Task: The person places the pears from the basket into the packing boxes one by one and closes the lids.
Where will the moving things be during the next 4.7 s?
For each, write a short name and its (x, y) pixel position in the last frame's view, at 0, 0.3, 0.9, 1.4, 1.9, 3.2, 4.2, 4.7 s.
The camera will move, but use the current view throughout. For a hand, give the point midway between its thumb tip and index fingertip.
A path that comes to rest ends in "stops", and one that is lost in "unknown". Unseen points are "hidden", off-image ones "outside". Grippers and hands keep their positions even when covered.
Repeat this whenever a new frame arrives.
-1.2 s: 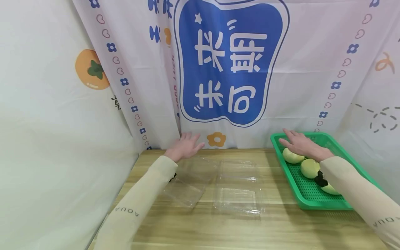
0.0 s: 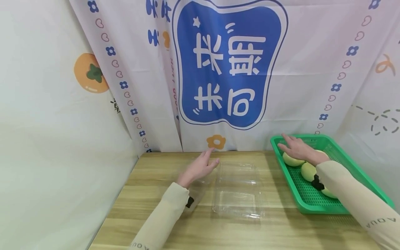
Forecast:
left hand: (212, 153) (216, 157) (219, 167) (220, 172) (217, 175) (212, 180) (218, 184) (219, 184)

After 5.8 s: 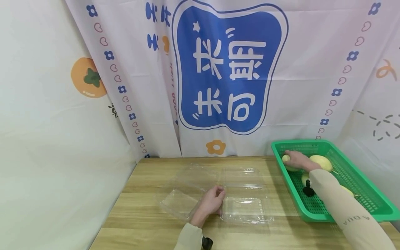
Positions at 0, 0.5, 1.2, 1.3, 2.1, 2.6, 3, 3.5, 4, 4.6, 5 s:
pale yellow pear: (291, 162) (291, 156) (288, 152) (287, 152) (283, 157) (277, 164) (274, 169) (267, 176) (258, 182) (249, 190) (244, 194)
right hand: (277, 157) (277, 150) (274, 145) (274, 145) (271, 149) (266, 156) (261, 161) (255, 168) (245, 174) (235, 182) (230, 186)

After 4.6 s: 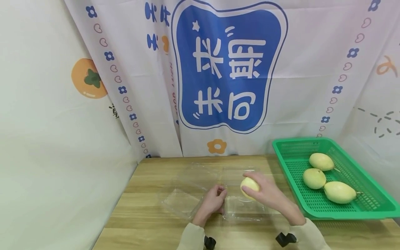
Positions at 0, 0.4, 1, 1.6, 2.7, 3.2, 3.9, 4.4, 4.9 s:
pale yellow pear: (251, 188) (246, 193) (241, 199) (239, 201) (237, 202) (243, 200) stops
right hand: (236, 180) (232, 185) (228, 191) (225, 193) (226, 195) (232, 191) (241, 189) (252, 179) (257, 170)

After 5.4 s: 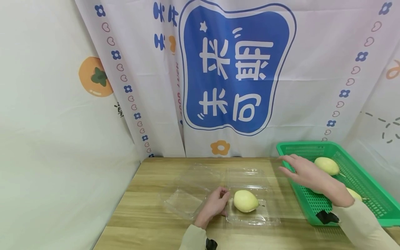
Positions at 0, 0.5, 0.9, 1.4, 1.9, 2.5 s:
right hand: (272, 164) (284, 160) (296, 158) (304, 160) (310, 164) (318, 171)

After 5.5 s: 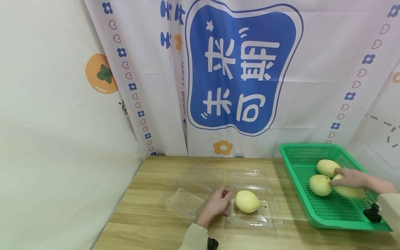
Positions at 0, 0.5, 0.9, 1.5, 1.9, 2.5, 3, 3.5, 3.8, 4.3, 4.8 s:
large pale yellow pear: (348, 187) (345, 180) (341, 177) (325, 173) (315, 173) (303, 178) (292, 181) (277, 188) (274, 190) (269, 193) (265, 194)
right hand: (325, 178) (323, 170) (318, 167) (305, 164) (296, 165) (284, 169) (274, 172) (261, 177) (258, 179) (254, 181) (249, 181)

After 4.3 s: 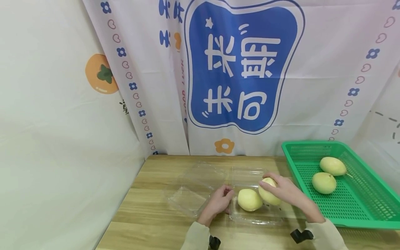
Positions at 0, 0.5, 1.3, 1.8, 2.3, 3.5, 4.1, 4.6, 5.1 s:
large pale yellow pear: (271, 192) (267, 193) (261, 198) (264, 206) stops
right hand: (255, 179) (251, 180) (248, 189) (250, 191) (253, 188) (264, 184) (267, 180) stops

